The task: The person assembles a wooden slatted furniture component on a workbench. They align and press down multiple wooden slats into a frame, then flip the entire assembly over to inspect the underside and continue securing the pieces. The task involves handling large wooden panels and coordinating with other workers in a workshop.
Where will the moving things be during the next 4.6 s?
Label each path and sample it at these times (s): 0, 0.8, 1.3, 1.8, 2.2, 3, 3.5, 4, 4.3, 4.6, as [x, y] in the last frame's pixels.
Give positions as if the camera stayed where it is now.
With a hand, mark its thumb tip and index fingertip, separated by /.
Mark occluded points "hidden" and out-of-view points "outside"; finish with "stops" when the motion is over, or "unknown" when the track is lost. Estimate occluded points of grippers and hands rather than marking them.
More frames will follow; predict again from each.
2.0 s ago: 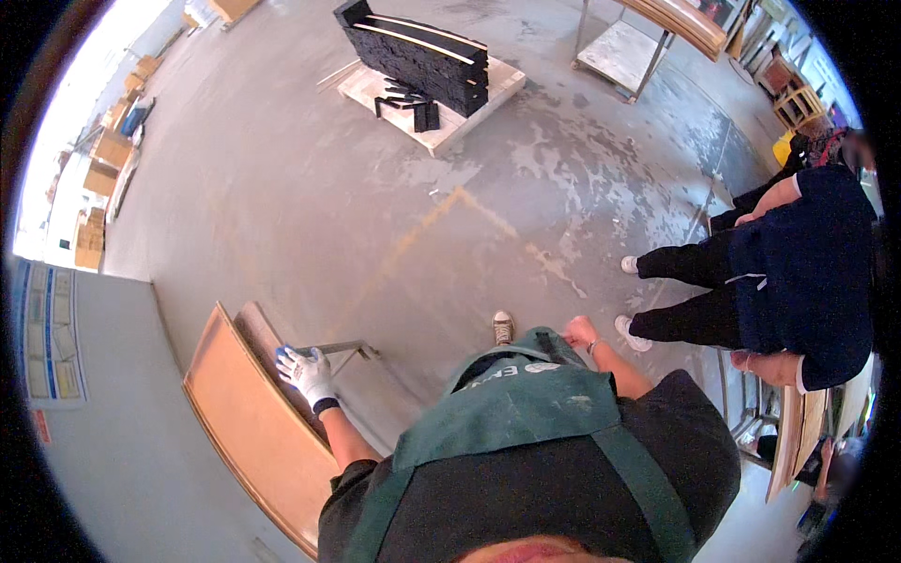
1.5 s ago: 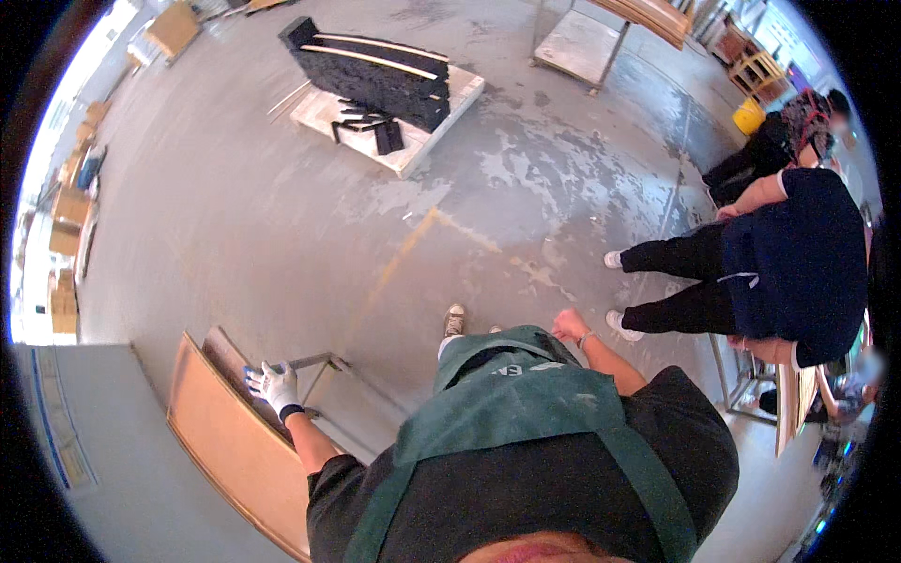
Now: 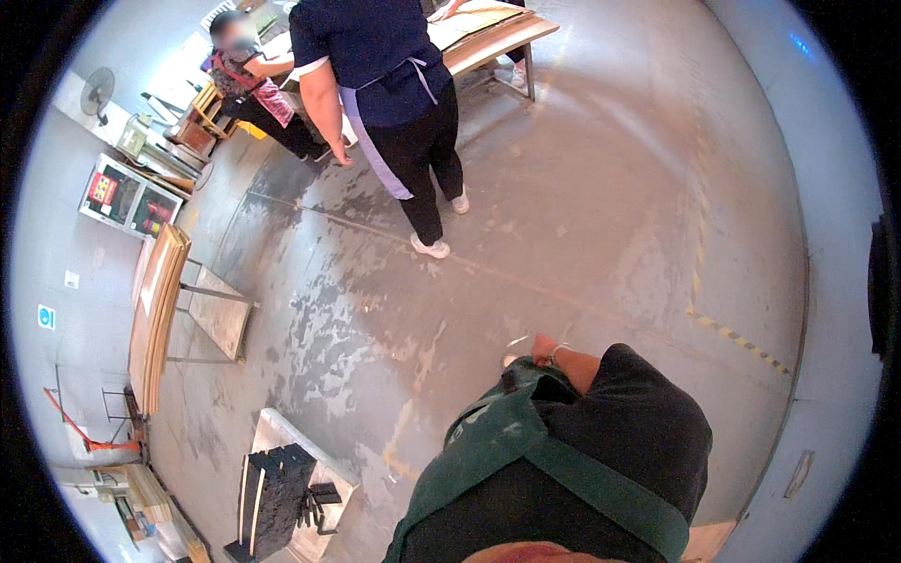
left hand: [444, 454]/[442, 455] [444, 427]/[441, 425] [433, 418]/[433, 415] [427, 413]/[426, 414] [419, 402]/[416, 401] [428, 412]/[424, 406] [429, 413]/[428, 412] stops
right hand: [531, 361]/[535, 360] [547, 351]/[553, 348] [525, 340]/[528, 338] [522, 350]/[528, 353] [521, 347]/[526, 351] [513, 347]/[523, 347] [537, 346]/[540, 344] [528, 346]/[531, 343] stops

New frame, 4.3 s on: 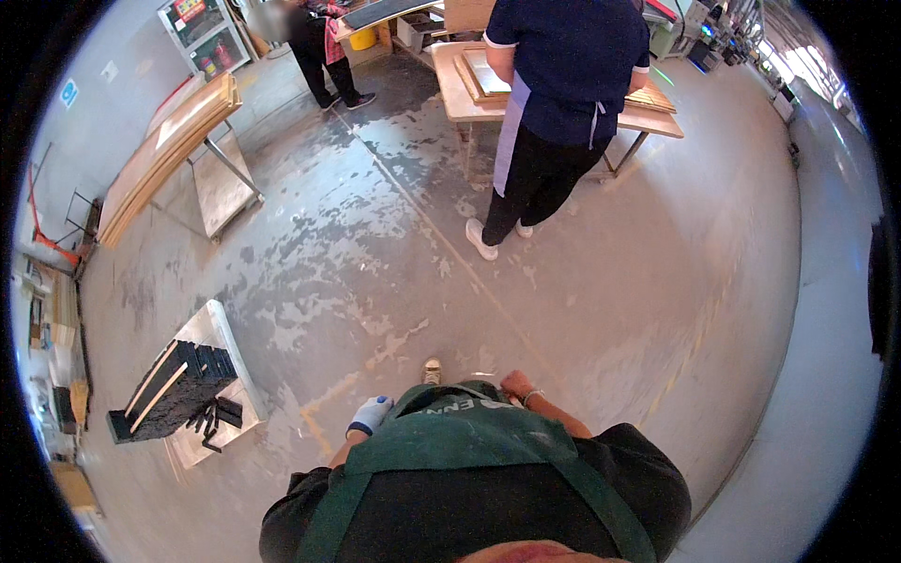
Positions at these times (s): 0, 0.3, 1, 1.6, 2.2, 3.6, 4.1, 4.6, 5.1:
left hand: [392, 408]/[391, 407] [394, 407]/[393, 406] [396, 409]/[394, 405] [391, 408]/[392, 399] [393, 407]/[395, 398] [396, 405]/[399, 401] [394, 402]/[394, 401] [387, 394]/[388, 395] [383, 378]/[383, 379]
right hand: [498, 386]/[503, 391] [502, 389]/[507, 391] [502, 390]/[507, 387] [495, 384]/[496, 388] [500, 382]/[499, 385] [497, 381]/[498, 383] [497, 383]/[498, 385] [496, 382]/[497, 384] [486, 373]/[489, 378]

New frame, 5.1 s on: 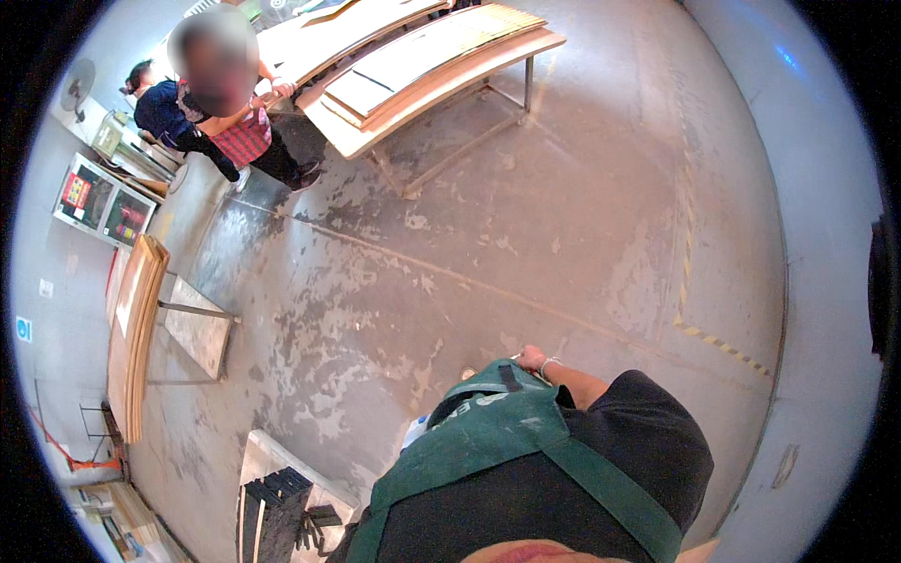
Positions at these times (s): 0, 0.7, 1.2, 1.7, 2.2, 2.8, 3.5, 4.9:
left hand: [428, 417]/[429, 417] [424, 401]/[424, 400] [425, 371]/[429, 382] [432, 348]/[432, 357] [446, 363]/[444, 362] [442, 305]/[440, 307] [418, 166]/[414, 159] [403, 113]/[393, 114]
right hand: [515, 360]/[520, 362] [521, 352]/[524, 351] [523, 333]/[529, 333] [517, 292]/[518, 292] [509, 273]/[510, 275] [562, 296]/[563, 299] [519, 230]/[520, 234] [464, 41]/[463, 37]

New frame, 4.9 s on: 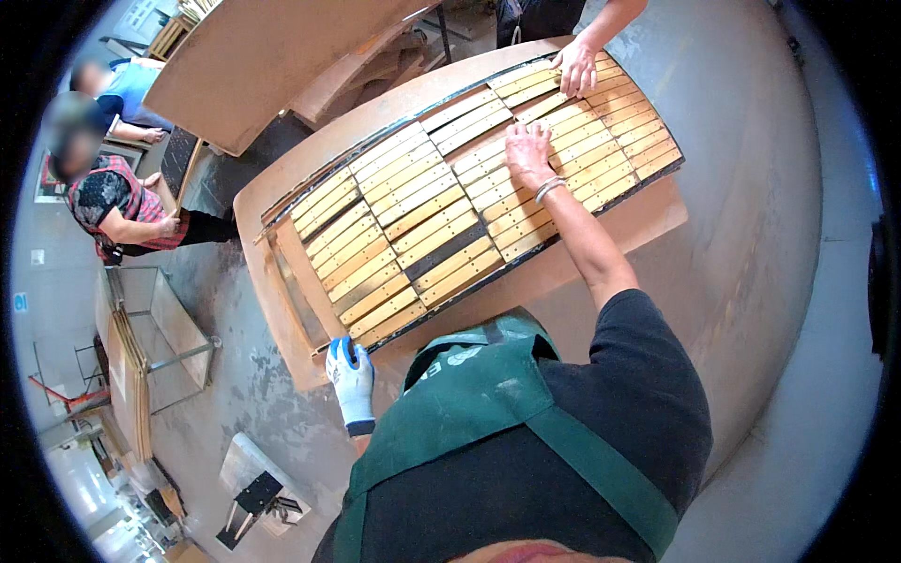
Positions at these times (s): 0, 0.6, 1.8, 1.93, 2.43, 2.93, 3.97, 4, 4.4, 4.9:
short wooden slat with holes: [321, 193] [321, 193] [321, 193] [321, 193] [321, 193] [321, 193] [333, 187] [344, 178] [384, 157] [384, 157]
left hand: [359, 349]/[346, 340] [359, 351]/[345, 341] [359, 349]/[343, 342] [359, 349]/[344, 343] [364, 350]/[346, 343] [335, 310]/[317, 300] unknown
right hand: [513, 145]/[513, 133] [446, 154]/[451, 126] [502, 101]/[519, 79] [498, 100]/[513, 82] [405, 149]/[403, 146] [480, 114]/[494, 114] [370, 170]/[369, 171] [380, 164]/[379, 165] [464, 153]/[455, 144] [519, 267]/[516, 256]

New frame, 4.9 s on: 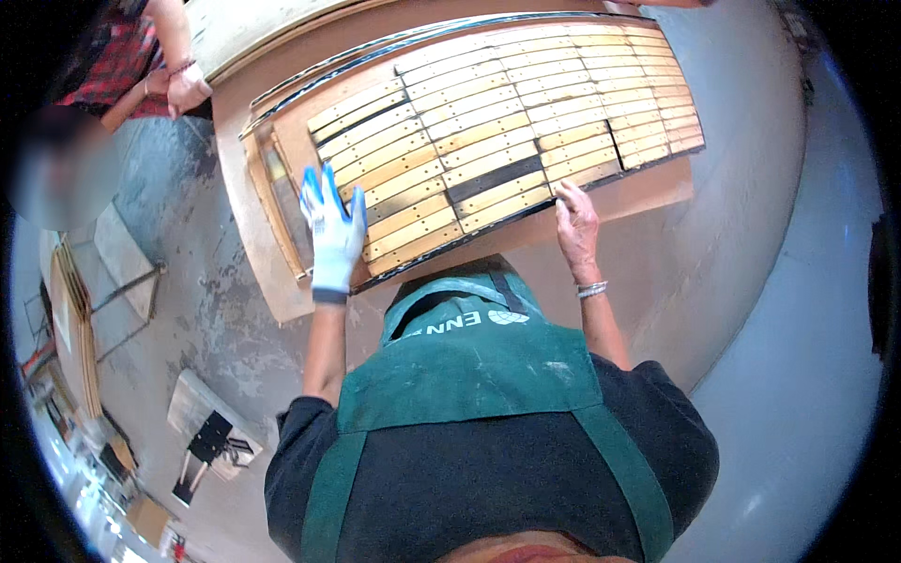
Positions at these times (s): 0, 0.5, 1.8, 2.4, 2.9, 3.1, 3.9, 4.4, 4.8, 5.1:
left hand: [362, 192]/[328, 166] [386, 217]/[354, 193] [483, 338]/[477, 310] [471, 330]/[466, 306] [359, 253]/[331, 234] [358, 215]/[325, 193] [360, 118]/[335, 91] [416, 84]/[396, 56] [411, 92]/[385, 64] [404, 92]/[387, 63]
right hand: [560, 202]/[559, 190] [530, 255]/[529, 247] [524, 307]/[524, 301] [507, 296]/[507, 292] [494, 271]/[491, 263] [491, 261]/[489, 253] [503, 251]/[501, 242] [523, 88]/[529, 68] [514, 61]/[527, 36] [529, 95]/[537, 73]

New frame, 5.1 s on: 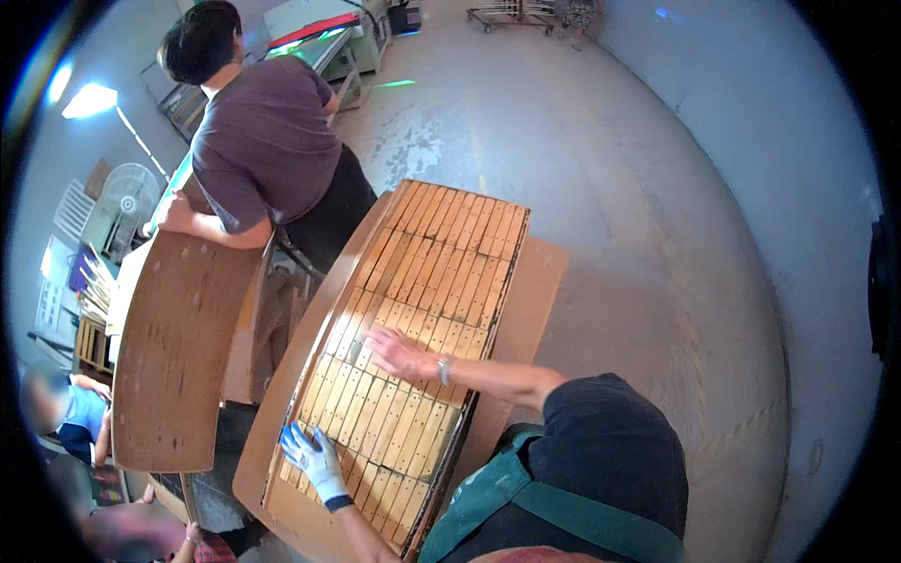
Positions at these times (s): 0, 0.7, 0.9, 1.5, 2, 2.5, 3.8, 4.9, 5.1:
left hand: [317, 435]/[292, 428] [381, 523]/[358, 515] [395, 533]/[372, 524] [442, 554]/[417, 552] [458, 552]/[433, 550] [471, 542]/[451, 538] [488, 538]/[476, 534] [484, 545]/[475, 540] [489, 548]/[480, 544]
right hand: [374, 364]/[363, 344] [468, 459]/[476, 456] [475, 478]/[481, 472] [517, 477]/[517, 471] [535, 485]/[536, 476] [543, 482]/[543, 474] [548, 477]/[546, 470] [544, 480]/[542, 476] [541, 480]/[539, 474]

